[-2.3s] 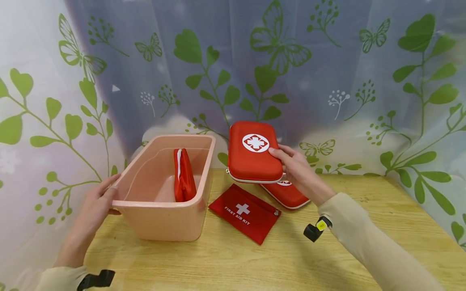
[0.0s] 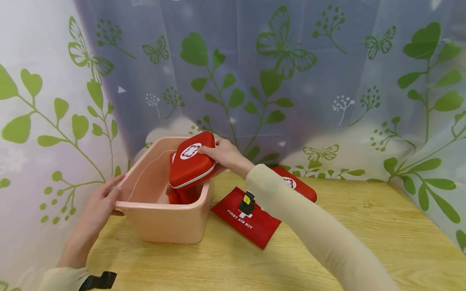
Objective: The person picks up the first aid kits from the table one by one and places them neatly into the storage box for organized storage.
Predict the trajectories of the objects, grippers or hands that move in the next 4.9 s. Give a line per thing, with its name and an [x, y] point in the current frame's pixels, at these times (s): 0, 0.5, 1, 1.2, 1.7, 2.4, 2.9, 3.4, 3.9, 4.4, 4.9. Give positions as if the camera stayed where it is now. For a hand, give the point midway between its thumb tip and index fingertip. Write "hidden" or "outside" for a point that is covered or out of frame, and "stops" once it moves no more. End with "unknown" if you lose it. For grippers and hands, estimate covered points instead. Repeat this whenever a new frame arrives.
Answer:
red hard-shell first aid case: [192, 160] [176, 188] [181, 187] stops
right hand: [203, 150] [193, 162] [208, 158] [217, 156] [244, 163] [279, 168] [299, 174] [298, 184] [291, 188] [290, 192] [297, 190]

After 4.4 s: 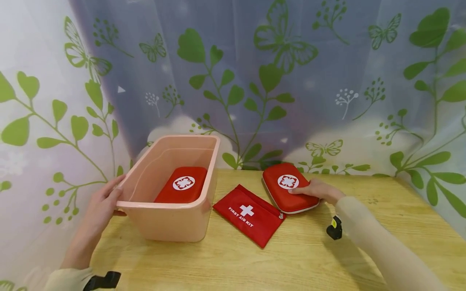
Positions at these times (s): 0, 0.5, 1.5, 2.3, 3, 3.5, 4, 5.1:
red hard-shell first aid case: [290, 188] [291, 188] [293, 186] [285, 178] [284, 172] [278, 166] [268, 161] [244, 158]
right hand: [293, 190] [300, 187] [303, 186] [298, 178] [296, 170] [293, 164] [285, 158] [264, 155]

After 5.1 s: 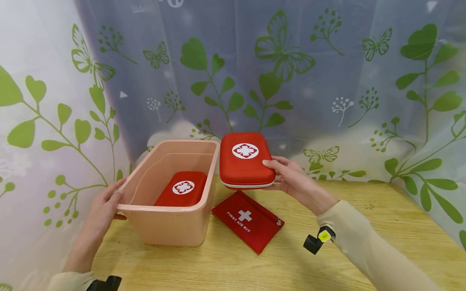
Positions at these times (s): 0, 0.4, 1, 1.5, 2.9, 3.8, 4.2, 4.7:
red hard-shell first aid case: [246, 160] [238, 159] [226, 157] [217, 156] [199, 157] [185, 159] [179, 165] [176, 182]
right hand: [263, 159] [255, 158] [243, 157] [235, 155] [216, 155] [202, 155] [194, 157] [190, 165]

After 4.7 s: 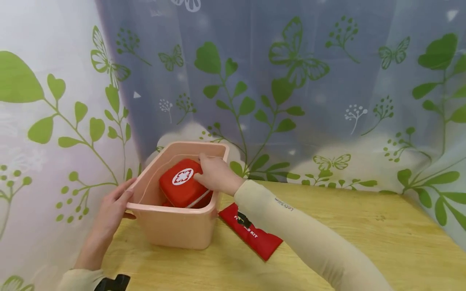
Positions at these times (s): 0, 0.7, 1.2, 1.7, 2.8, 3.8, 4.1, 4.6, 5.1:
flat red first aid kit pouch: [250, 230] [250, 230] [250, 230] [250, 230] [254, 225] [261, 226] [265, 226] stops
right hand: [199, 167] [222, 170] [243, 176] [258, 187] [265, 216] [272, 220] [277, 225] [279, 220] [278, 217]

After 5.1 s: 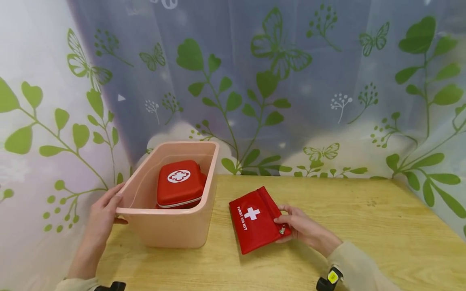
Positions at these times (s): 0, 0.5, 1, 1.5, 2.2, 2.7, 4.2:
flat red first aid kit pouch: [258, 219] [259, 214] [258, 213] [250, 196] [245, 182] [244, 177] [223, 162]
right hand: [271, 211] [273, 212] [272, 210] [264, 193] [260, 180] [259, 174] [240, 163]

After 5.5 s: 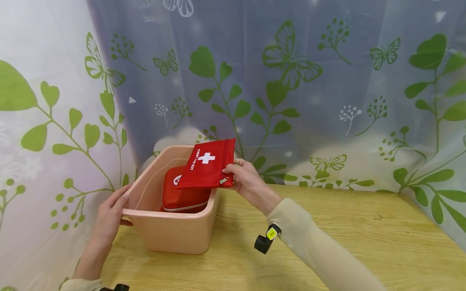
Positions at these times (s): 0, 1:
flat red first aid kit pouch: [209, 164] [186, 176]
right hand: [224, 164] [201, 168]

